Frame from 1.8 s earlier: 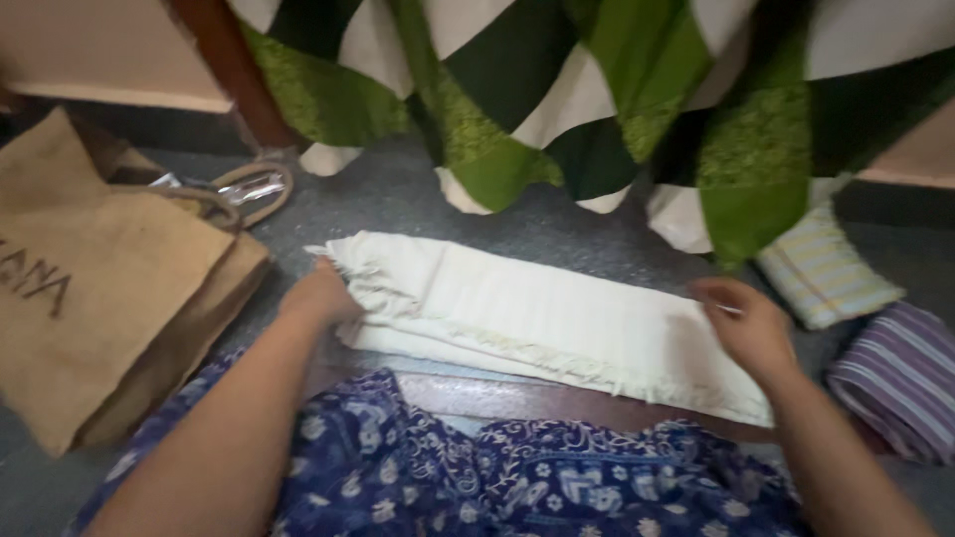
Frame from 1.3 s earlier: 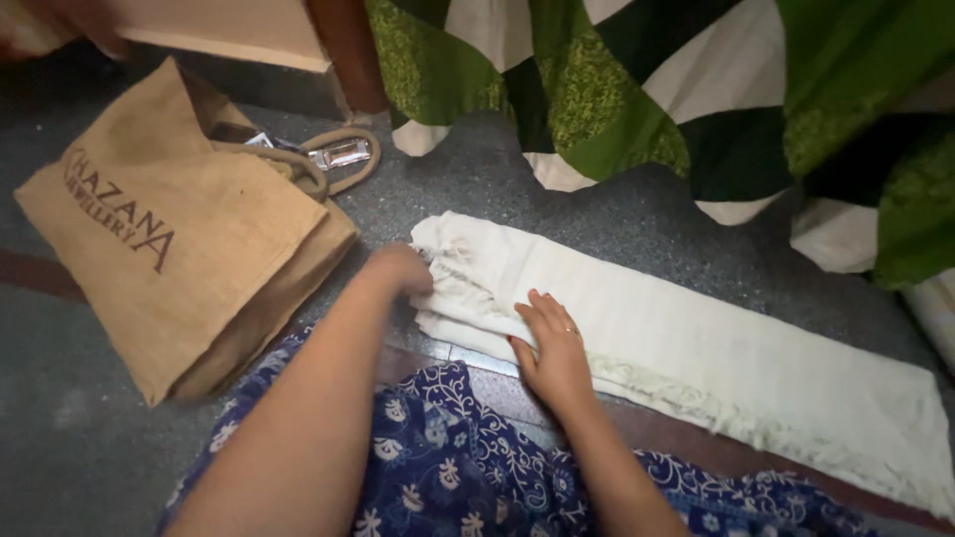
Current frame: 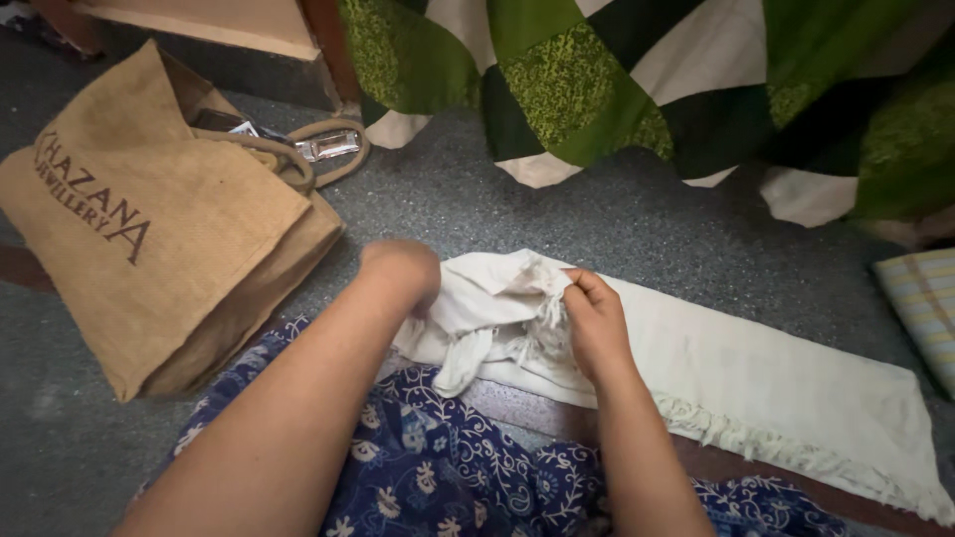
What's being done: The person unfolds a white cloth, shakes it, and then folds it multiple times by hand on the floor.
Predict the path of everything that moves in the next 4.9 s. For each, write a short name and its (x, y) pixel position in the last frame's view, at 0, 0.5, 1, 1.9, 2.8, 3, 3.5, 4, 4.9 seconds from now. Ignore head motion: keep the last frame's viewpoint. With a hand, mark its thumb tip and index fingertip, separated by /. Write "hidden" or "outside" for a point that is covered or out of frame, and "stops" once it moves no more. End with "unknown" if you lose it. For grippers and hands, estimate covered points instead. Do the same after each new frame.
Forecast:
white fringed cloth: (671, 365) (687, 366) (693, 362) (684, 359) (693, 375) (646, 340) outside outside hidden
left hand: (421, 315)/(420, 292) (485, 282)/(483, 232) (533, 245)/(535, 223) (550, 267)/(553, 237) (538, 280)/(543, 246) (506, 262)/(508, 243) (521, 208)/(519, 185) outside unknown
right hand: (562, 289)/(551, 279) (573, 281)/(564, 259) (579, 282)/(575, 265) (552, 274)/(540, 275) (597, 264)/(606, 243) (697, 231)/(723, 207) unknown

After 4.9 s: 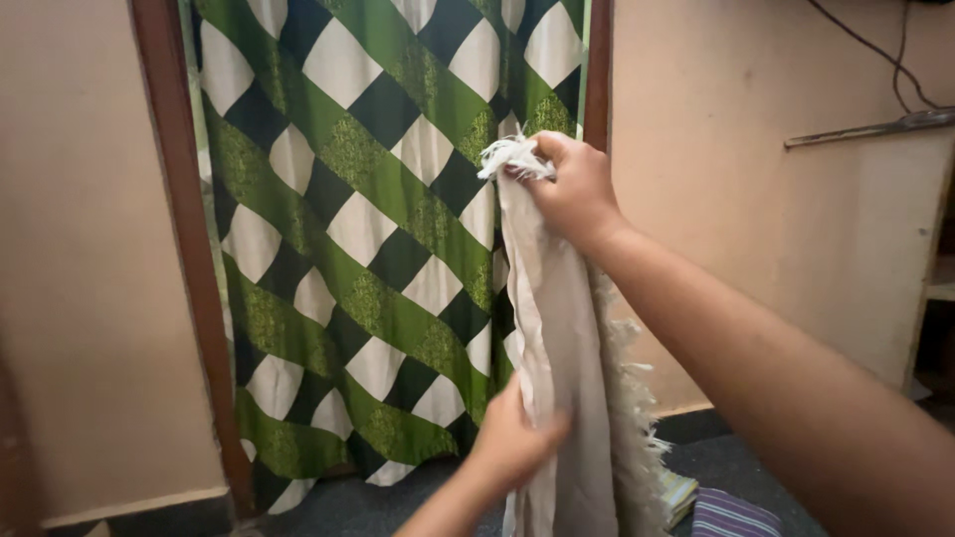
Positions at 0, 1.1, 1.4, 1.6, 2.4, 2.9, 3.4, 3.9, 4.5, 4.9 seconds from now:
white fringed cloth: (567, 365) (448, 412) (426, 414) (422, 407) (440, 448) (445, 428) (462, 416) (453, 418) (451, 423) (440, 415)
left hand: (544, 404)/(536, 359) (119, 293)/(129, 295) (80, 276)/(86, 280) (81, 279)/(88, 289) (89, 300)/(112, 311) (364, 261)/(364, 268) (449, 253)/(445, 249) (430, 254)/(425, 250) (447, 257)/(436, 265) (421, 265)/(423, 249)
right hand: (509, 161)/(520, 156) (676, 197)/(686, 197) (667, 212)/(672, 213) (665, 226)/(671, 227) (716, 219)/(726, 220) (503, 256)/(513, 261) (458, 251)/(463, 255) (452, 250)/(461, 249) (457, 271)/(434, 270) (453, 314)/(444, 275)

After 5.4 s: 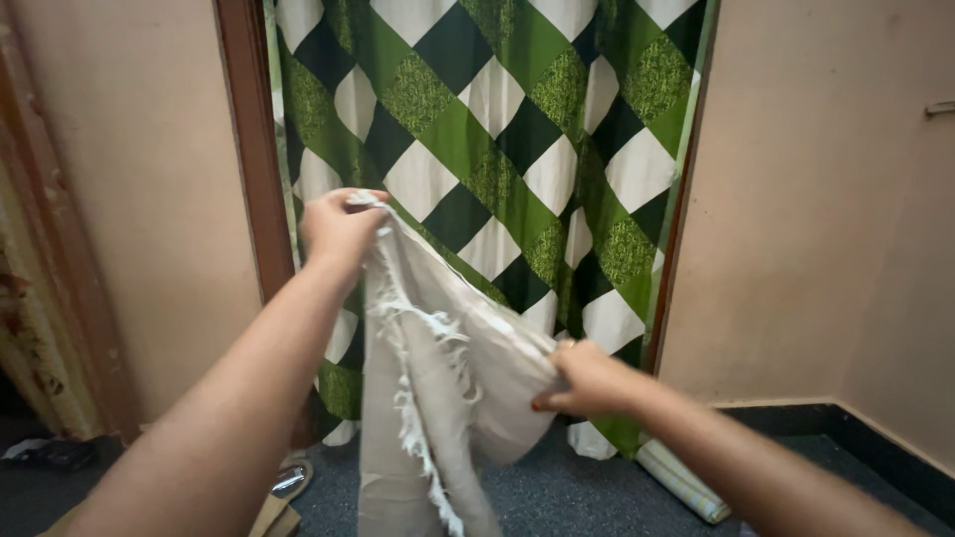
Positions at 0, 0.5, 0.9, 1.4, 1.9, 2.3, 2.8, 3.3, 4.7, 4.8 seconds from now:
white fringed cloth: (440, 388) (442, 416) (463, 432) (454, 435) (472, 436) (450, 447) (394, 465) (435, 436) (516, 315) (529, 332)
left hand: (381, 213)/(381, 198) (370, 243)/(370, 229) (361, 264)/(364, 251) (344, 259)/(345, 250) (363, 272)/(366, 264) (347, 285)/(354, 275) (370, 296)/(375, 286) (329, 255)/(333, 245) (241, 134)/(248, 106) (300, 145)/(304, 135)
right hand: (533, 412)/(547, 388) (540, 446)/(513, 427) (533, 400)/(520, 351) (557, 374)/(501, 332) (548, 289)/(551, 289) (531, 397)/(529, 372) outside (532, 358)/(520, 312) (696, 124)/(688, 114) (641, 133)/(640, 126)

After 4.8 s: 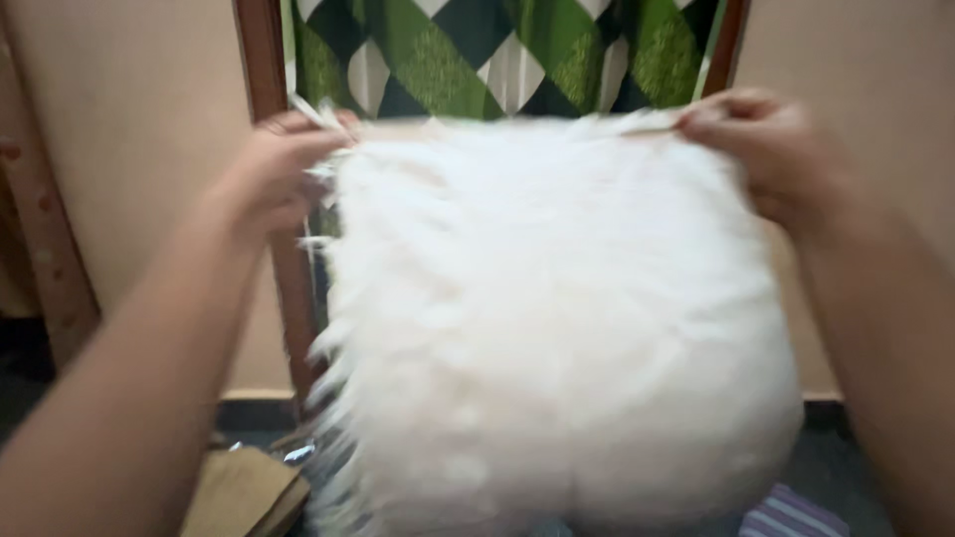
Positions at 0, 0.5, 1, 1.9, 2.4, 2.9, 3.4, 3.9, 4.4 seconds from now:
white fringed cloth: (555, 328) (489, 358) (511, 356) (524, 390) (493, 397) (509, 421) (499, 429) (496, 426) (509, 448)
left hand: (339, 134)/(343, 125) (523, 155)/(515, 126) (536, 181)/(525, 125) (498, 247)/(501, 194) (489, 270)/(494, 217) (485, 284)/(490, 236) (488, 297)/(497, 249) (477, 296)/(483, 245) (498, 318)/(503, 264)
right hand: (678, 134)/(677, 127) (524, 177)/(520, 138) (538, 165)/(545, 151) (586, 313)/(530, 234) (577, 372)/(510, 283) (597, 353)/(589, 334) (550, 401)/(543, 373) (543, 400)/(553, 372) (546, 404)/(544, 348)

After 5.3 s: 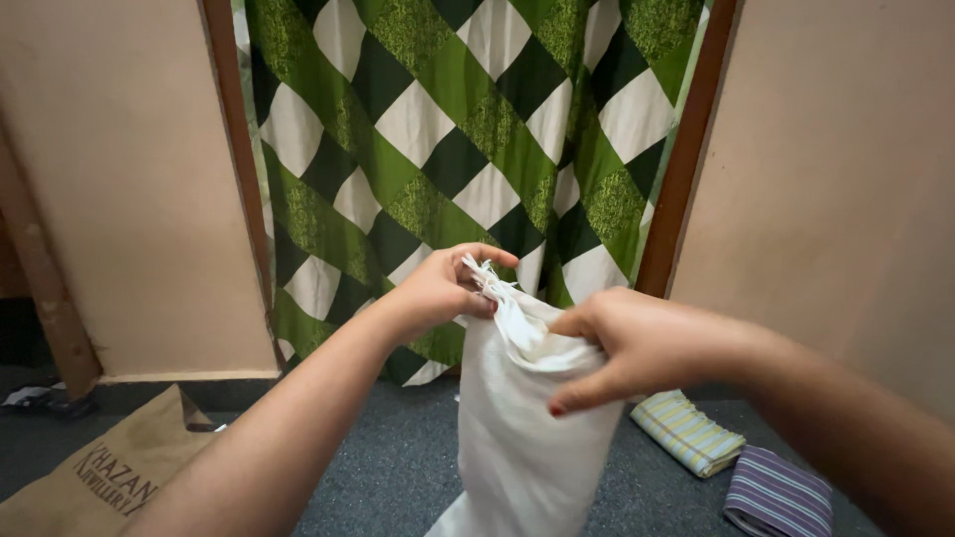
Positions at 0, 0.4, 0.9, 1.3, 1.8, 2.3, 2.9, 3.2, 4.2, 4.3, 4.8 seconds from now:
white fringed cloth: (530, 433) (501, 425) (488, 397) (512, 380) (546, 366) (618, 330) (499, 379) (518, 473) (522, 452) (524, 453) (535, 448)
left hand: (494, 310)/(514, 264) (486, 303)/(502, 260) (470, 269)/(473, 231) (474, 220)/(473, 175) (555, 271)/(524, 196) outside/(520, 524) (321, 416)/(334, 392) outside/(391, 530) (407, 439)/(406, 440) (415, 430)/(411, 429) (420, 468)/(416, 436)
right hand: (553, 402)/(560, 377) (550, 395)/(550, 369) (547, 325)/(523, 263) (539, 245)/(557, 212) (530, 175)/(568, 122) (640, 98)/(666, 101) (704, 327)/(690, 313) (698, 485)/(683, 463) (401, 463)/(411, 429) (413, 448)/(417, 427) (448, 450)/(445, 446)

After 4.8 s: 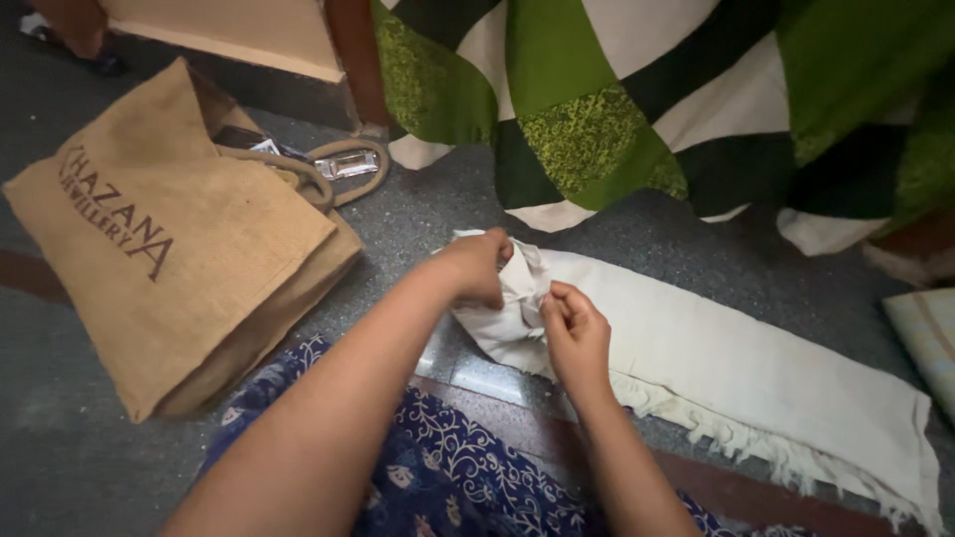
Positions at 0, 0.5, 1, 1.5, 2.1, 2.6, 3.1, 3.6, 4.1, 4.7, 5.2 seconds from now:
white fringed cloth: (694, 358) (692, 367) (691, 368) (691, 370) (699, 372) (697, 372) (710, 376) (730, 385) (711, 391) (679, 381) (763, 449)
left hand: (498, 310)/(503, 258) (551, 277)/(518, 270) (559, 287)/(558, 277) (469, 279)/(473, 270) (511, 274)/(482, 218) (494, 258)/(518, 251) (529, 253)/(535, 236) (536, 270)/(562, 257) (532, 270)/(541, 258) (541, 255)/(552, 236) (685, 350)/(694, 316)
right hand: (546, 300)/(543, 290) (559, 298)/(550, 295) (565, 298)/(570, 285) (600, 285)/(603, 274) (630, 289)/(629, 272) (597, 307)/(583, 270) (642, 277)/(604, 263) (630, 300)/(648, 249) (623, 294)/(646, 257) (537, 386)/(519, 373) (719, 424)/(717, 394)

